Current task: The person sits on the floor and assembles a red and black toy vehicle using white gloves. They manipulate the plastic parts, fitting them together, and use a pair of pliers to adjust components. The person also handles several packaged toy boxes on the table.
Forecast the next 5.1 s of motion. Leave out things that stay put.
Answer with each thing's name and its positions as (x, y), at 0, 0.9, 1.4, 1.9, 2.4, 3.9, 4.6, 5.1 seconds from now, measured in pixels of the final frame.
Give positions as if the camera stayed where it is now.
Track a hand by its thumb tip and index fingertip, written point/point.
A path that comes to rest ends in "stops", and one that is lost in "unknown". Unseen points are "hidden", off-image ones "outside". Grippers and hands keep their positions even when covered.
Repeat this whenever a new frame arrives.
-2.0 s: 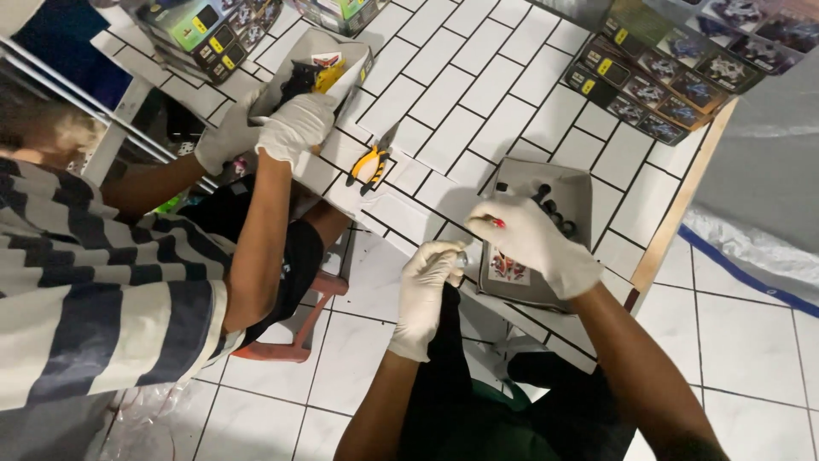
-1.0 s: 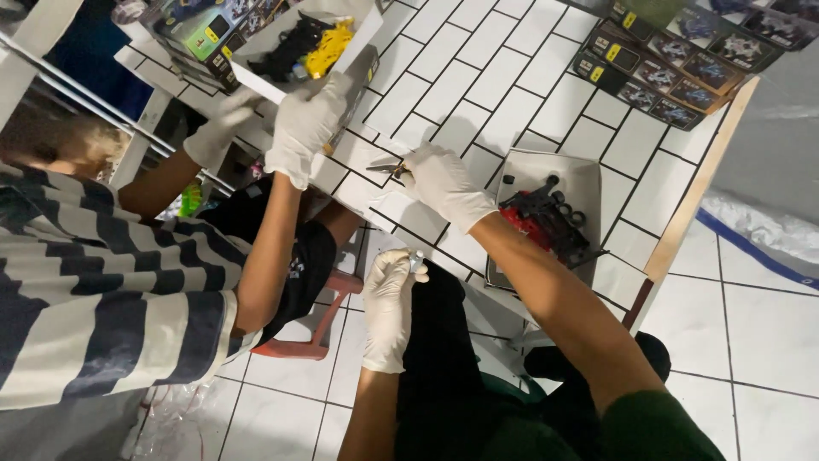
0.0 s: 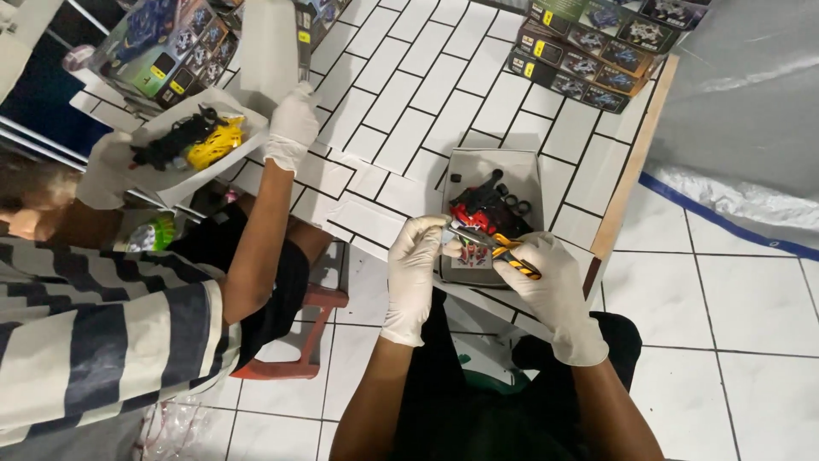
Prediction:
yellow-handled pliers: (499, 246) (544, 254) (521, 218) (423, 131) (419, 140) (429, 138) stops
black toy car chassis: (493, 207) (493, 207) (493, 207) (493, 207) (493, 207) (505, 228) (499, 228) (482, 215)
left hand: (437, 225)/(444, 219) (484, 224)/(487, 211) (468, 239)/(453, 219) (436, 251)/(436, 249) (435, 247)/(433, 253) (441, 239)/(439, 235) (447, 237)/(441, 230) (486, 239)/(472, 204)
right hand: (492, 263)/(506, 262) (541, 269)/(554, 270) (519, 232)/(526, 234) (434, 137)/(434, 132) (442, 147)/(440, 137) (470, 207)/(483, 180) (485, 218)/(477, 197) (478, 213)/(476, 179)

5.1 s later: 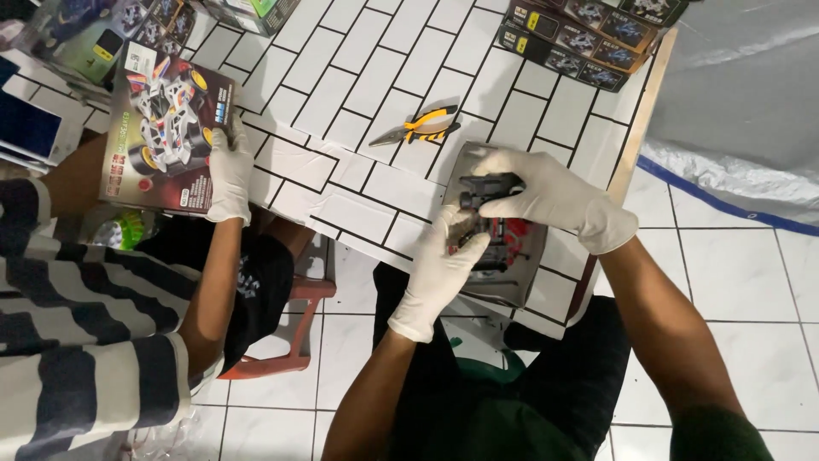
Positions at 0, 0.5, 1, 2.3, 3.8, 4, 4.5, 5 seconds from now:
black toy car chassis: (486, 218) (479, 225) (465, 212) (491, 206) stops
black toy wheel with metal axle: hidden hidden (588, 183) (495, 230) (513, 259) (495, 255) (499, 261) (484, 241)
left hand: (487, 239)/(471, 202) (472, 210)/(462, 203) (441, 188)/(439, 190) (499, 227)/(495, 220) (500, 226)/(511, 223) (478, 225)/(493, 231) (449, 211)/(473, 212) (493, 252)/(488, 218)
right hand: (479, 212)/(475, 174) (488, 216)/(489, 203) (564, 194)/(562, 183) (493, 240)/(500, 215) (546, 217)/(534, 203) (531, 216)/(527, 211) (503, 265)/(507, 272) (504, 264)/(505, 227)

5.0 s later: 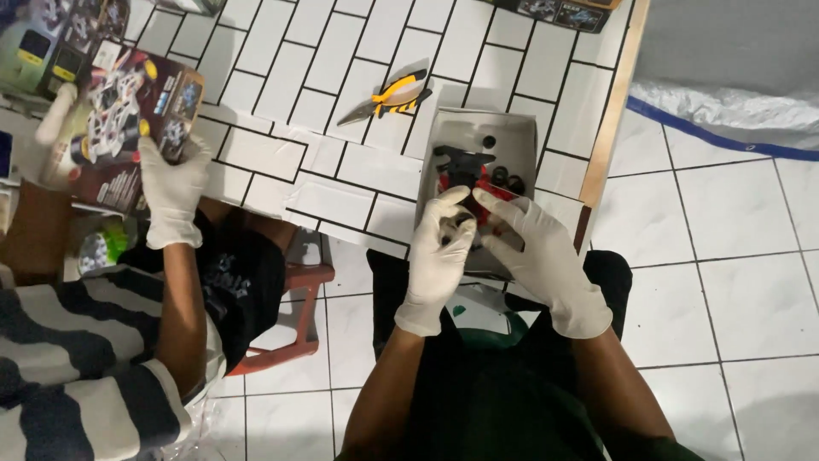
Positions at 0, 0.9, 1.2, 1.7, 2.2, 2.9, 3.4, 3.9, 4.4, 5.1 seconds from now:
black toy car chassis: (461, 177) (461, 177) (461, 177) (461, 177) (461, 188) (471, 203) (467, 200) (472, 200) (463, 193) (461, 194)
black toy wheel with metal axle: (463, 215) (484, 216) (494, 204) (508, 185) (499, 179) (489, 183) (484, 183) hidden hidden hidden
left hand: (473, 226)/(464, 191) (485, 213)/(484, 214) (498, 212)/(493, 214) (481, 210)/(481, 204) (451, 198)/(442, 194) (482, 212)/(469, 170) (472, 207)/(463, 169) (486, 201)/(474, 166) (474, 205)/(462, 176) (469, 202)/(458, 174)
right hand: (486, 238)/(484, 198) (493, 223)/(495, 208) (506, 218)/(504, 208) (531, 179)/(513, 171) (492, 189)/(491, 159) (479, 192)/(480, 174) (477, 194)/(477, 178) (472, 187)/(478, 174) (469, 193)/(461, 171) (474, 185)/(464, 170)

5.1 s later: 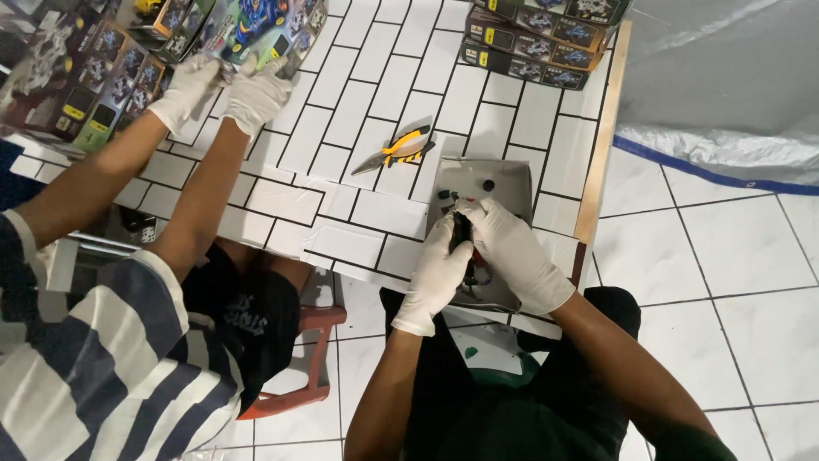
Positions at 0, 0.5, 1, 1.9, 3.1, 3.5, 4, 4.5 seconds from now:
white cardboard box tray with parts: (480, 233) (480, 233) (480, 233) (480, 235) (482, 226) (472, 213) (439, 277) (479, 268)
box lid with white race car picture: hidden hidden hidden hidden hidden hidden (496, 186) (512, 134)
left hand: (472, 240)/(462, 216) (450, 243)/(429, 219) (461, 248)/(448, 226) (437, 242)/(429, 224) (447, 220)/(434, 213) (428, 235)/(413, 208) (375, 300)/(372, 279) (417, 277)/(416, 257)
right hand: (477, 225)/(468, 212) (482, 232)/(480, 218) (478, 227)/(483, 225) (502, 198)/(503, 166) (490, 149)/(490, 144) (487, 104)/(479, 102) (505, 164)/(506, 154) (573, 107)/(572, 84)

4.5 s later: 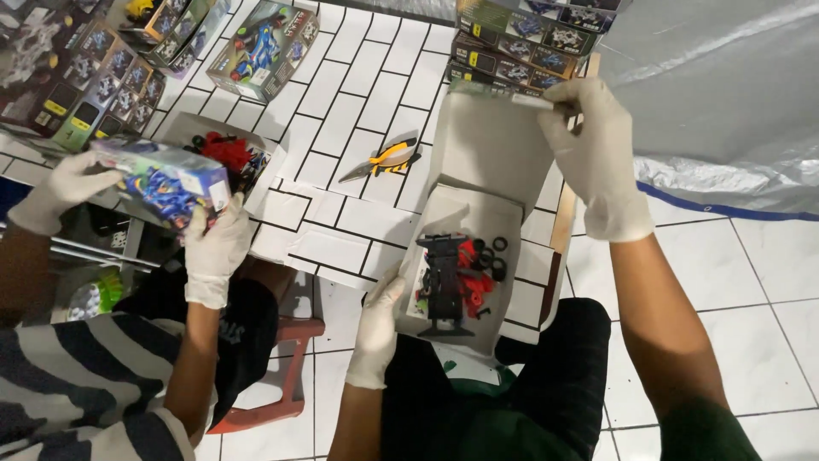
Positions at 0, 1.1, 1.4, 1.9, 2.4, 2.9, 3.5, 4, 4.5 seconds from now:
box lid with white race car picture: (494, 143) (465, 220) (467, 222) (468, 221) (468, 220) (470, 219) (463, 220) (473, 228) (461, 211)
left hand: (401, 278)/(401, 260) (416, 291)/(422, 247) (420, 284)/(420, 257) (426, 292)/(426, 264) (476, 298)/(488, 247) (482, 300)/(505, 255) (435, 263)/(421, 236) (431, 249)/(414, 240) (437, 232)/(417, 236)
right hand: (549, 120)/(548, 100) (488, 289)/(477, 270) (488, 293)/(477, 268) (488, 275)/(503, 241) (497, 303)/(524, 253) (503, 297)/(510, 257) (495, 268)/(507, 238) (534, 248)/(539, 222) (513, 240)/(537, 191)

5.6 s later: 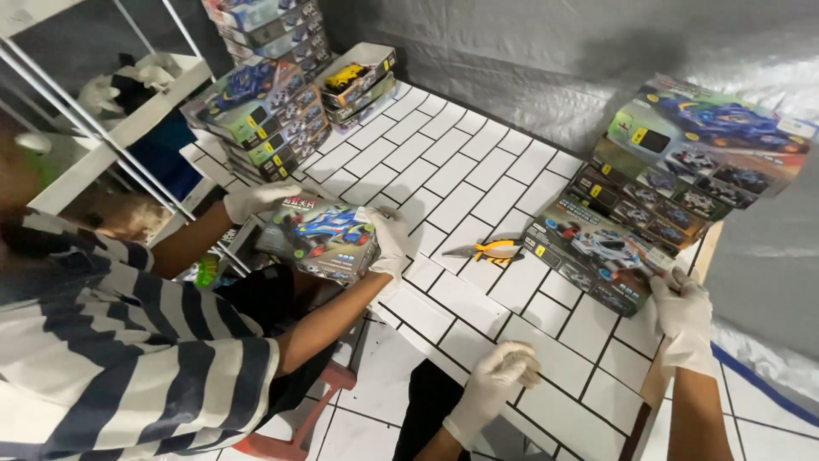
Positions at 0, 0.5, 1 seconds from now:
box lid with white race car picture: (595, 254) (592, 252) (544, 200)
left hand: (524, 361)/(536, 357) (498, 342)/(507, 337) (398, 227)/(403, 208)
right hand: (656, 278)/(671, 274) (630, 286)/(624, 292) (473, 128)/(467, 141)

